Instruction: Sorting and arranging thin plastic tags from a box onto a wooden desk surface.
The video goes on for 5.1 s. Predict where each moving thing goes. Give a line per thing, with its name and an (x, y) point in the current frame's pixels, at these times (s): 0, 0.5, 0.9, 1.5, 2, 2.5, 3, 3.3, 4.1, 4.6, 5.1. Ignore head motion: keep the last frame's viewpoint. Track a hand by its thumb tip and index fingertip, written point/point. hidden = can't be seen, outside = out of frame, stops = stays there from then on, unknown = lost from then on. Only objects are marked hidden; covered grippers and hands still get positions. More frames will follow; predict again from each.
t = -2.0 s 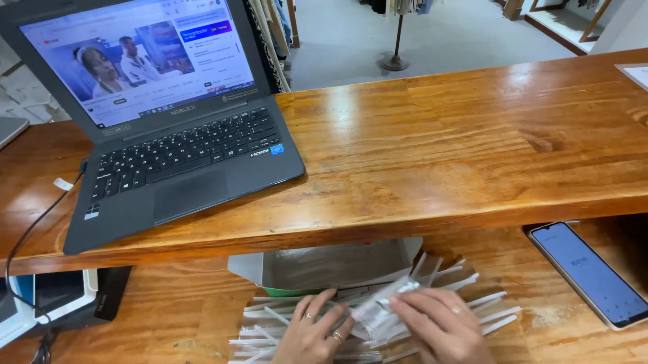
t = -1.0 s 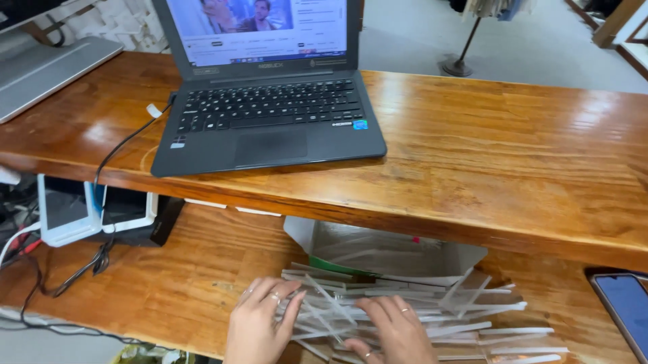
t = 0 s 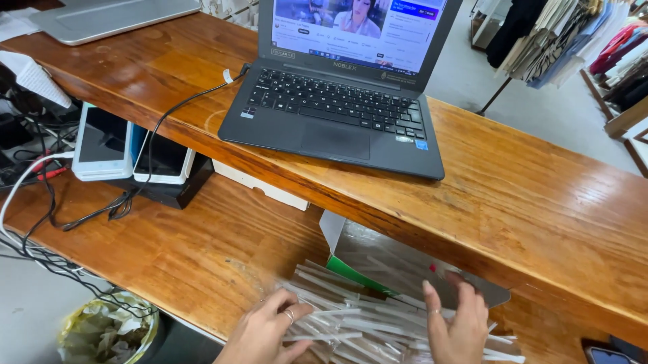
clear plastic tag with white edges: hidden (400, 270) (366, 257) hidden hidden hidden hidden hidden hidden hidden hidden
clear plastic tag with white edges: hidden hidden hidden (343, 309) (416, 292) hidden hidden hidden hidden hidden hidden
clear plastic tag with white edges: hidden hidden hidden hidden hidden (460, 326) (477, 326) (416, 275) hidden hidden hidden
clear plastic tag with white edges: hidden hidden hidden hidden hidden hidden hidden hidden hidden (441, 336) (470, 336)
left hand: (312, 340)/(310, 309) (318, 343)/(324, 281) (312, 334)/(317, 297) (342, 315)/(342, 307) (398, 288)/(404, 280) (422, 280)/(418, 279) (396, 263)/(396, 266) (408, 280)/(398, 278) (370, 323)/(361, 320) (372, 318)/(375, 311) (372, 279)/(370, 277)
right hand: (430, 288)/(447, 276) (434, 271)/(433, 268) (386, 268)/(389, 257) (373, 346)/(375, 326) (448, 339)/(458, 320) (466, 358)/(455, 338) (478, 347)/(472, 337) (417, 291)/(416, 286) (424, 339)/(422, 324) (453, 346)/(452, 343) (473, 357)/(475, 346)

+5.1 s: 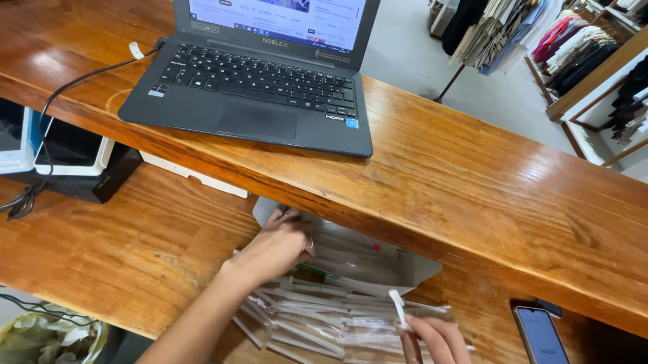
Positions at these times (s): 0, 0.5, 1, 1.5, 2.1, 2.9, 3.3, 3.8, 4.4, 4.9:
clear plastic tag with white edges: (399, 308) (355, 269) hidden hidden hidden hidden hidden hidden hidden hidden
clear plastic tag with white edges: hidden hidden hidden hidden hidden hidden hidden (319, 299) (325, 304) (331, 253)
bunch of clear plastic tags: hidden hidden hidden hidden hidden hidden hidden hidden (355, 303) (363, 335)
left hand: (311, 261)/(309, 260) (297, 275)/(294, 278) (296, 347)/(298, 317) (315, 346)/(306, 340) (322, 310)/(331, 281) (285, 318)/(285, 300) (303, 301)/(305, 301) (310, 286)/(313, 278) (315, 283)/(323, 278) (305, 247)/(323, 240)
right hand: (402, 328)/(403, 317) (359, 265)/(359, 260) (372, 293)/(374, 281) outside/(365, 331) (361, 321)/(362, 304) (324, 240)/(319, 229) (347, 302)/(346, 298) (337, 314)/(342, 289) (367, 304)/(361, 294) (395, 360)/(395, 344)

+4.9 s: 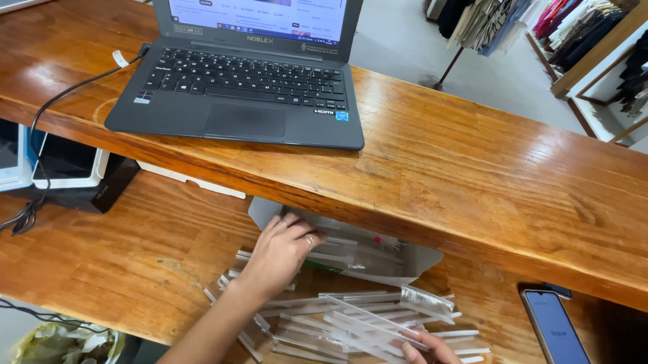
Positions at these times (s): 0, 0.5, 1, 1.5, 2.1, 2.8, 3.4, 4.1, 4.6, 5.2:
bunch of clear plastic tags: (371, 328) (381, 326) (382, 324) (384, 339) (389, 337) hidden hidden hidden hidden hidden
clear plastic tag with white edges: hidden hidden (378, 311) (339, 246) hidden hidden hidden hidden hidden hidden
shiny clear plastic tag: (427, 303) (427, 303) (427, 303) (427, 303) (427, 303) (427, 303) (427, 303) (427, 302) (432, 304) (365, 249)
bunch of clear plastic tags: hidden hidden hidden hidden hidden hidden hidden hidden (379, 303) (335, 316)
left hand: (306, 244)/(323, 236) (294, 239)/(318, 247) (358, 310)/(361, 304) (315, 245)/(324, 237) (291, 232)/(302, 231) (349, 237)/(361, 237) (365, 248)/(374, 251) (345, 304)/(357, 295) (348, 290)/(358, 286) (304, 319)/(305, 314)
right hand: (404, 351)/(403, 335) (416, 346)/(417, 330) (412, 329)/(419, 310) (412, 343)/(431, 332) (423, 342)/(432, 328) (423, 333)/(427, 311) (440, 343)/(440, 334) (443, 319)/(448, 308) (455, 316)/(454, 303) (385, 254)/(381, 242)

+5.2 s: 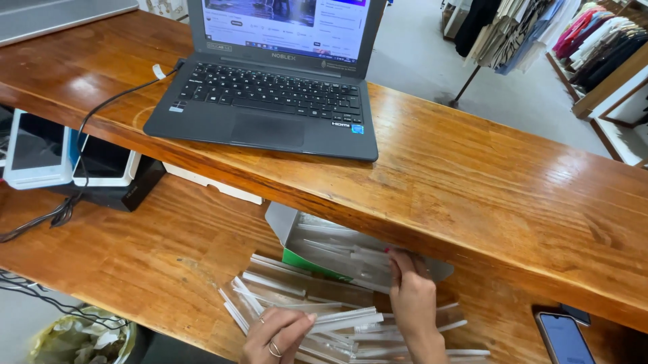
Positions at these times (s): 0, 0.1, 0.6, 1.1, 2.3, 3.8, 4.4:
bunch of clear plastic tags: (344, 321) (335, 314) (341, 277) hidden hidden hidden hidden
bunch of clear plastic tags: hidden hidden hidden hidden outside outside (419, 338)
left hand: (314, 322)/(314, 317) (303, 317)/(307, 309) (310, 268)/(320, 260) (286, 245)/(323, 243) (393, 322)/(389, 321) outside/(413, 349) (400, 320)/(414, 335)
right hand: (395, 264)/(391, 253) (401, 261)/(388, 249) (392, 265)/(384, 244) (422, 326)/(412, 322) outside/(445, 359) outside/(460, 361) outside/(444, 358)

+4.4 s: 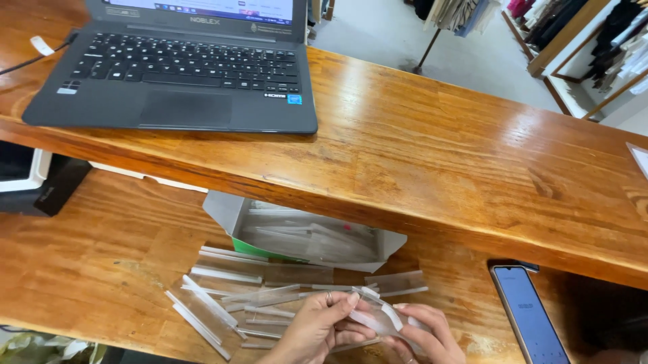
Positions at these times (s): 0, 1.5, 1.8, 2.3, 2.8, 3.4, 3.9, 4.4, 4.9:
bunch of clear plastic tags: (376, 311) (343, 279) (306, 219) hidden hidden hidden hidden hidden hidden
clear plastic tag with white edges: (396, 284) (396, 284) (396, 284) (396, 284) (389, 283) (415, 280) hidden hidden hidden
left hand: (356, 296)/(371, 309) (335, 293)/(339, 277) (310, 229)/(318, 218) (342, 241)/(346, 225) (379, 258)/(357, 233) (262, 288)/(262, 295) (234, 311)/(233, 319) (232, 332)/(226, 289) (229, 343)/(213, 317)
right hand: (389, 338)/(399, 328) (353, 312)/(367, 290) (375, 317)/(392, 288) (404, 317)/(414, 293) (398, 296)/(394, 278) (442, 309)/(437, 290) (351, 240)/(347, 224) (332, 316)/(330, 296) (337, 335)/(345, 307)

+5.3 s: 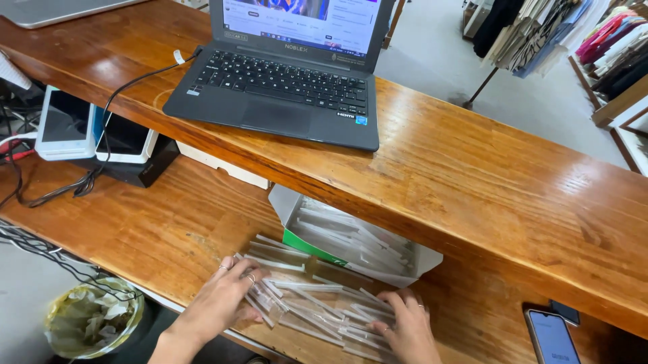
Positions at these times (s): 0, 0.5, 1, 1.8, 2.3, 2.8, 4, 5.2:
clear plastic tag with white edges: hidden hidden hidden (322, 270) (335, 308) (374, 259) hidden hidden
left hand: (265, 319)/(269, 275) (265, 313)/(270, 275) (247, 310)/(249, 276) (247, 259)/(249, 252) (321, 244)/(323, 241) (320, 246)/(308, 247) (282, 258)/(280, 250) (327, 260)/(307, 250)
right hand: (370, 322)/(378, 298) (341, 269)/(351, 246) (307, 249)/(302, 239) (348, 273)/(332, 266) (356, 307)/(346, 301) (386, 272)/(382, 260) (354, 256)/(351, 245) (334, 229)/(329, 228)

